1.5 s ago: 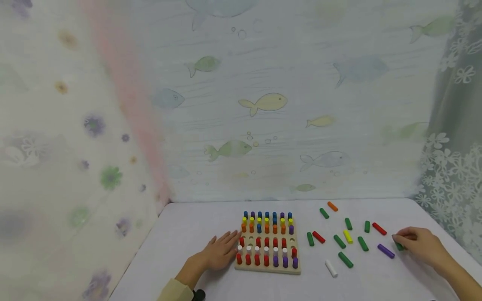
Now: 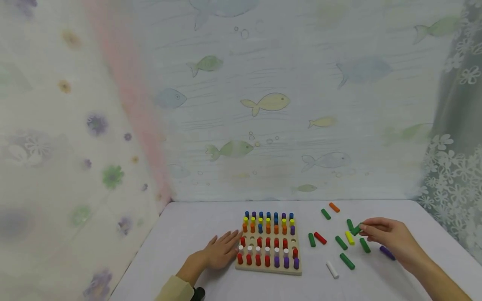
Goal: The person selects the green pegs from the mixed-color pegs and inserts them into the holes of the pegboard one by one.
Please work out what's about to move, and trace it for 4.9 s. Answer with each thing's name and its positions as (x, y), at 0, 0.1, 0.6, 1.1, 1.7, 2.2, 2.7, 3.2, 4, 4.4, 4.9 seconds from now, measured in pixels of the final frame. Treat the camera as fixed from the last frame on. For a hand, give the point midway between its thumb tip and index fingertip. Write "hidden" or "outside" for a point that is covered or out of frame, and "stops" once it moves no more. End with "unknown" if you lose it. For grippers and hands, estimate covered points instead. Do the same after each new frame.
green wooden peg: (357, 230) (354, 229) (340, 225) (326, 224) (309, 219) (294, 218) (279, 223) (265, 227) (254, 230) (249, 233) (246, 234)
right hand: (358, 225) (355, 224) (341, 220) (329, 219) (310, 216) (295, 214) (279, 218) (265, 223) (254, 226) (249, 228) (244, 228)

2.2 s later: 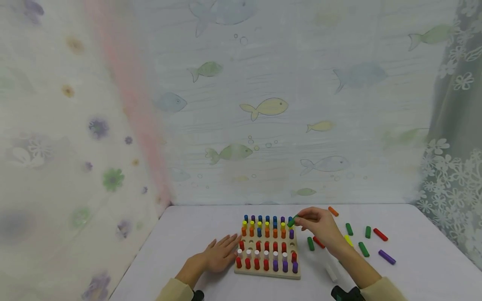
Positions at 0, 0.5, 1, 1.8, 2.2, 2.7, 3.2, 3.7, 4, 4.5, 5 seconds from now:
green wooden peg: (293, 222) (277, 226) (264, 230) (253, 233) (248, 236) (245, 237) stops
right hand: (294, 217) (277, 221) (264, 227) (253, 229) (247, 231) (243, 231) (243, 234) (243, 234) stops

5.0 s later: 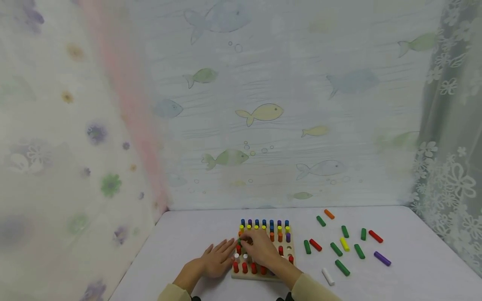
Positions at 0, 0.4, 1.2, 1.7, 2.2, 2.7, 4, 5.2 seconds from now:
right hand: (237, 241) (243, 243) (273, 236) (297, 228) (313, 219) (317, 218) (320, 221) (315, 221)

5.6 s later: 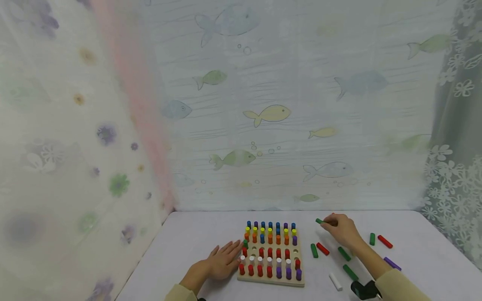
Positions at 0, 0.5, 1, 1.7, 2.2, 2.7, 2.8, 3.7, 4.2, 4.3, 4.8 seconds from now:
green wooden peg: (320, 222) (316, 225) (310, 231) (298, 234) (288, 239) (279, 242) (275, 242) (259, 241) (254, 242) stops
right hand: (320, 224) (314, 226) (308, 231) (294, 234) (285, 236) (275, 240) (272, 240) (256, 239) (251, 238) stops

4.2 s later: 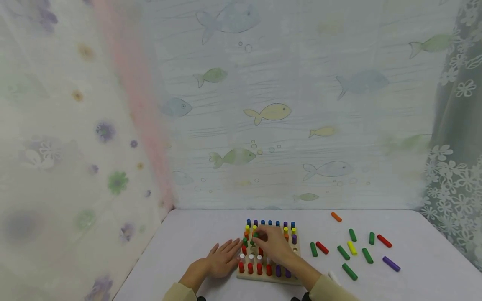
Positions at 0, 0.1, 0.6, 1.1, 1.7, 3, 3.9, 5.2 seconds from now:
right hand: (250, 238) (250, 237) (250, 239) (250, 241) (249, 242) (282, 234) (319, 227) (348, 233)

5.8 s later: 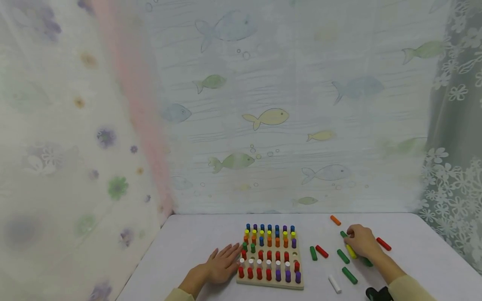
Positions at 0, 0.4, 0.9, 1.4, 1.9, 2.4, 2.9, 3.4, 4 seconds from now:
green wooden peg: (344, 235) (343, 230) (337, 228) (328, 231) (316, 231) (305, 233) (294, 236) (285, 240) (276, 242)
right hand: (344, 235) (343, 231) (337, 228) (326, 230) (315, 230) (303, 231) (292, 232) (283, 235) (273, 239)

